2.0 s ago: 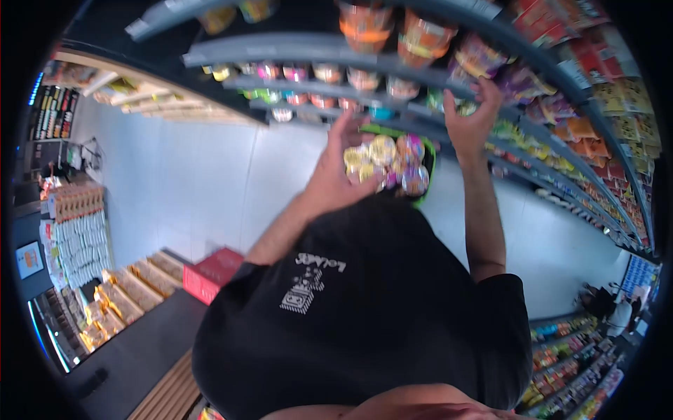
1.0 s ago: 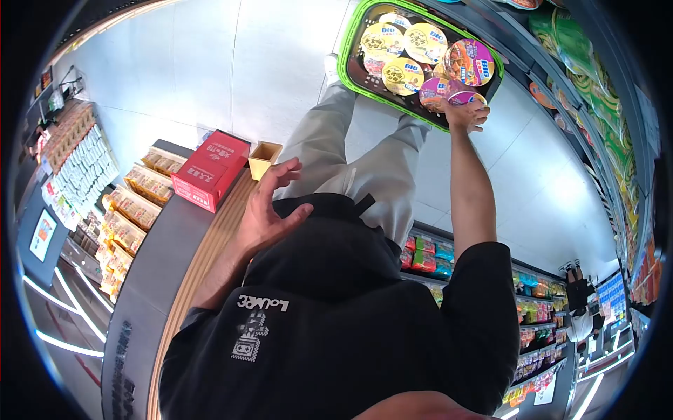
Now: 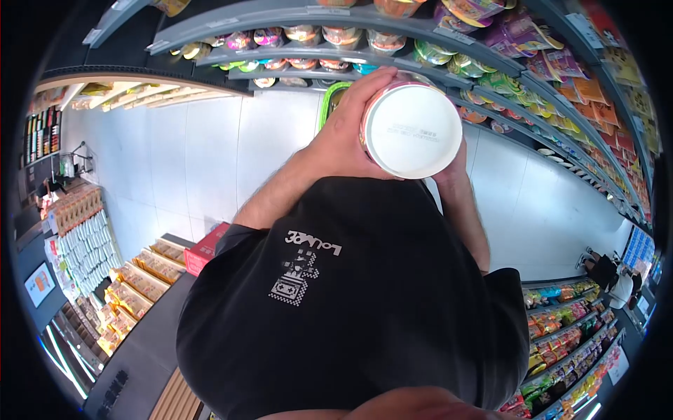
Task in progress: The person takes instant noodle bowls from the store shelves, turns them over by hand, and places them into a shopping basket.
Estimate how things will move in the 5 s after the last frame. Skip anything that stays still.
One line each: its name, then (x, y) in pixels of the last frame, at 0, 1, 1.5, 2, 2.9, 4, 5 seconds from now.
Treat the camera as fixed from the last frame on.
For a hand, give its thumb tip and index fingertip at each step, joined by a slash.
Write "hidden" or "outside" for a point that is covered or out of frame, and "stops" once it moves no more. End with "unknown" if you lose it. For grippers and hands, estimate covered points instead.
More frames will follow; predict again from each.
purple instant noodle bowl: (411, 126) (393, 124) (376, 113) (378, 117) outside hidden hidden
left hand: (402, 175)/(392, 78) (388, 185)/(310, 72) (380, 181)/(301, 63) (384, 177)/(303, 62) (335, 161)/(246, 81) (335, 186)/(269, 103) (345, 183)/(338, 141)
right hand: (458, 110)/(421, 96) (430, 36)/(389, 45) (386, 22)/(356, 44) (389, 22)/(358, 47) (283, 40)/outside unknown

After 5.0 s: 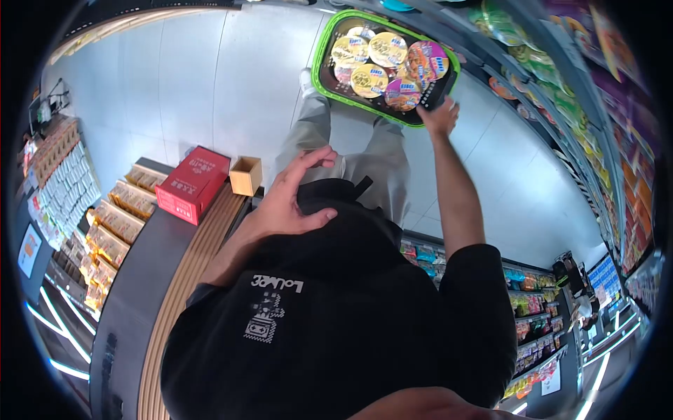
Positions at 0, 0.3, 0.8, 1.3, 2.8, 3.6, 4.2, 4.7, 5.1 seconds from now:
purple instant noodle bowl: (427, 61) (425, 58) (407, 80) (459, 320) hidden hidden hidden hidden hidden
left hand: (330, 211)/(329, 148) (307, 200)/(299, 149) (296, 202)/(281, 134) (403, 322)/(457, 382) (233, 311)/(125, 374) (259, 306)/(143, 367) (303, 170)/(268, 137) (289, 165)/(278, 139) (296, 156)/(288, 125)
right hand: (418, 109)/(449, 98) (404, 64)/(438, 54) (439, 81)/(422, 77) (551, 260)/(517, 175) unknown

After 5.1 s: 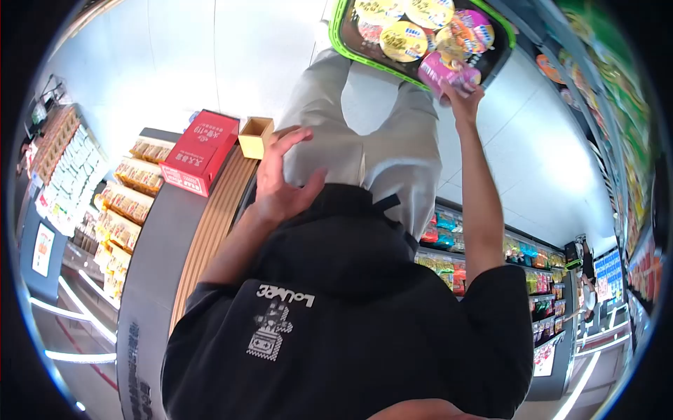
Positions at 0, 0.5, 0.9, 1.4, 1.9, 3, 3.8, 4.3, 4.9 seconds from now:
purple instant noodle bowl: (448, 75) (434, 376) outside hidden hidden hidden hidden hidden hidden
purple instant noodle bowl: (471, 31) (471, 31) (471, 31) (471, 31) (471, 31) (471, 31) (471, 31) (471, 26) (487, 110)
left hand: (317, 169)/(304, 133) (337, 405)/outside unknown
right hand: (447, 88)/(467, 83) (529, 371)/(537, 331) unknown

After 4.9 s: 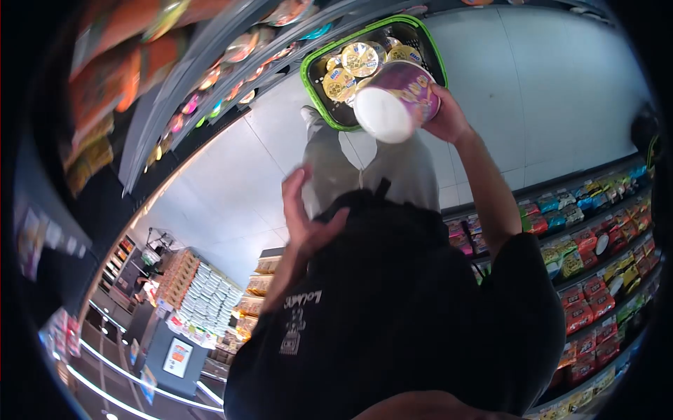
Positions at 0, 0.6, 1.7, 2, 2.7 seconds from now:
purple instant noodle bowl: (396, 101) (278, 267) (188, 351) (136, 324) hidden
left hand: (343, 210)/(300, 170) (325, 317)/(160, 325) (222, 358)/(151, 372) (166, 323)/(144, 353) (161, 308)/(133, 326)
right hand: (428, 84)/(406, 84) (425, 228)/(341, 185) (110, 315)/(131, 302) (146, 372)/(124, 289) unknown

